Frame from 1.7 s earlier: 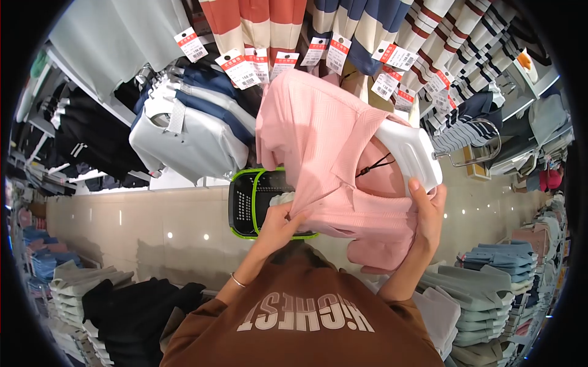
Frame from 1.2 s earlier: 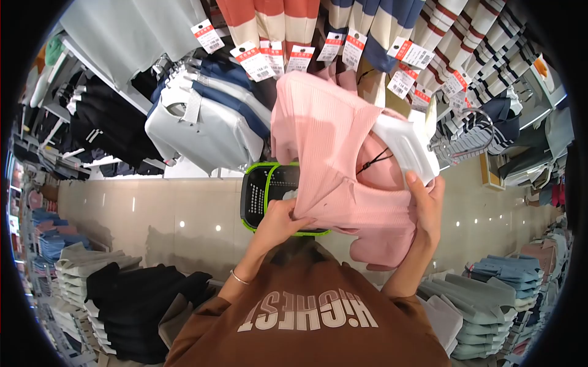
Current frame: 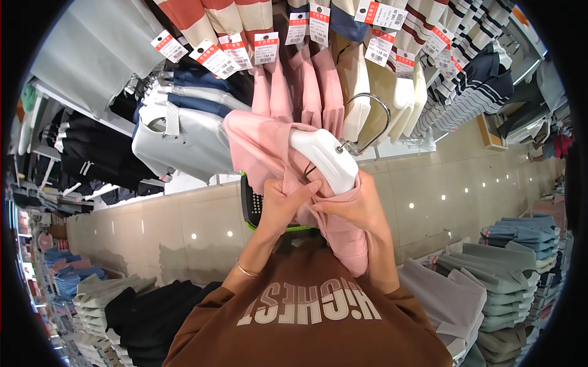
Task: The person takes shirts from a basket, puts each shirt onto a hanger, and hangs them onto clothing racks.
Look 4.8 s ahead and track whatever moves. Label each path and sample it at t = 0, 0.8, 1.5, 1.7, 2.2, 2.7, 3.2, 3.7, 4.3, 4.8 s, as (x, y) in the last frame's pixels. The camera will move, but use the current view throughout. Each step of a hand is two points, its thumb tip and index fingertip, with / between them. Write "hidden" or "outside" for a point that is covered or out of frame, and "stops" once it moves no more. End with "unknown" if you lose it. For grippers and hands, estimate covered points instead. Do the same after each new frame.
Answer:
pink polo shirt: (296, 174) (303, 182) (308, 181) (306, 179) (304, 175) (314, 163) (303, 147) (301, 140) (301, 139) (300, 144)
white hanger with metal hook: (329, 156) (333, 164) (341, 167) (338, 166) (335, 162) (378, 140) (399, 124) (412, 122) (401, 118) (388, 119)
left hand: (315, 187)/(314, 194) (310, 205)/(320, 201) (320, 202)/(328, 199) (317, 201)/(324, 197) (323, 200)/(328, 193) (306, 206)/(311, 198) (306, 183)/(296, 169) (343, 163)/(333, 143) (336, 158)/(332, 147) (330, 163)/(328, 155)
right hand: (318, 206)/(325, 167) (328, 203)/(332, 170) (333, 207)/(338, 176) (332, 206)/(336, 174) (331, 202)/(334, 169) (373, 177)/(376, 146) (399, 173)/(397, 120) (413, 180)/(415, 122) (404, 176)/(402, 118) (393, 172)/(390, 125)

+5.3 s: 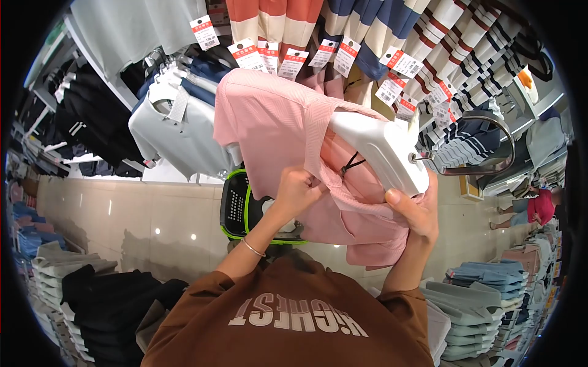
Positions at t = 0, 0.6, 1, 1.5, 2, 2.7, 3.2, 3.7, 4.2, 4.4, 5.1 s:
pink polo shirt: (308, 161) (308, 170) (309, 174) (314, 175) (322, 183) (324, 191) (318, 189) (315, 181) (314, 184) (312, 183) (302, 178)
white hanger with metal hook: (391, 150) (374, 151) (382, 156) (384, 162) (385, 154) (350, 167) (344, 172) (343, 164) (338, 167) (342, 166) (344, 168)
left hand: (326, 182)/(322, 176) (313, 192)/(310, 189) (315, 192)/(313, 190) (322, 189)/(311, 194) (318, 200)/(323, 193) (327, 212)/(327, 210) (322, 204)/(330, 202) (319, 198)/(325, 194) (316, 202)/(318, 192) (318, 199)/(317, 191) (311, 201)/(313, 203)
right hand: (389, 191)/(388, 159) (377, 190)/(370, 163) (382, 196)/(375, 169) (385, 202)/(378, 171) (387, 190)/(383, 154) (336, 216)/(352, 162) (342, 211)/(346, 173) (338, 200)/(341, 170) (335, 202)/(338, 178) stops

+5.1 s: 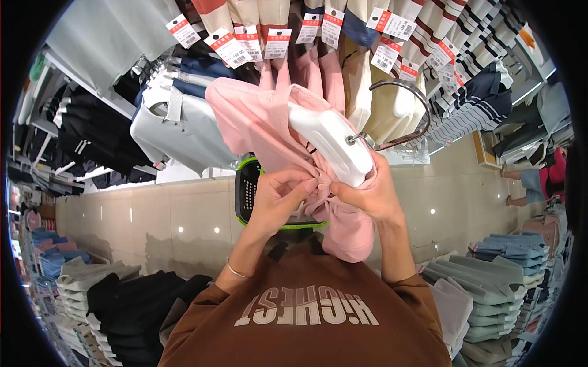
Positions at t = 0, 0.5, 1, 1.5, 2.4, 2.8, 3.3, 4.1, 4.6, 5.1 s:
pink polo shirt: (296, 161) (291, 161) (310, 171) (340, 173) (336, 151) (334, 132) (313, 159) (331, 155) (413, 157) (387, 148)
white hanger with metal hook: (339, 144) (334, 148) (370, 152) (371, 128) (287, 100) (234, 94) (286, 128) (394, 114) (503, 161) (413, 132)
left hand: (310, 184)/(313, 186) (312, 186)/(314, 188) (260, 160)/(230, 133) (253, 152)/(247, 136) (254, 143)/(245, 138) (230, 139)/(225, 139) (234, 157)/(228, 149) (259, 143)/(247, 120) (279, 155)/(274, 152) (312, 166)/(308, 149)
right hand: (335, 186)/(333, 153) (332, 191)/(331, 156) (379, 192)/(366, 145) (414, 175)/(405, 137) (420, 143)/(417, 117) (434, 146)/(435, 130) (407, 150)/(413, 124) (408, 142)/(407, 126) (486, 189)/(495, 180) (409, 170)/(414, 163)

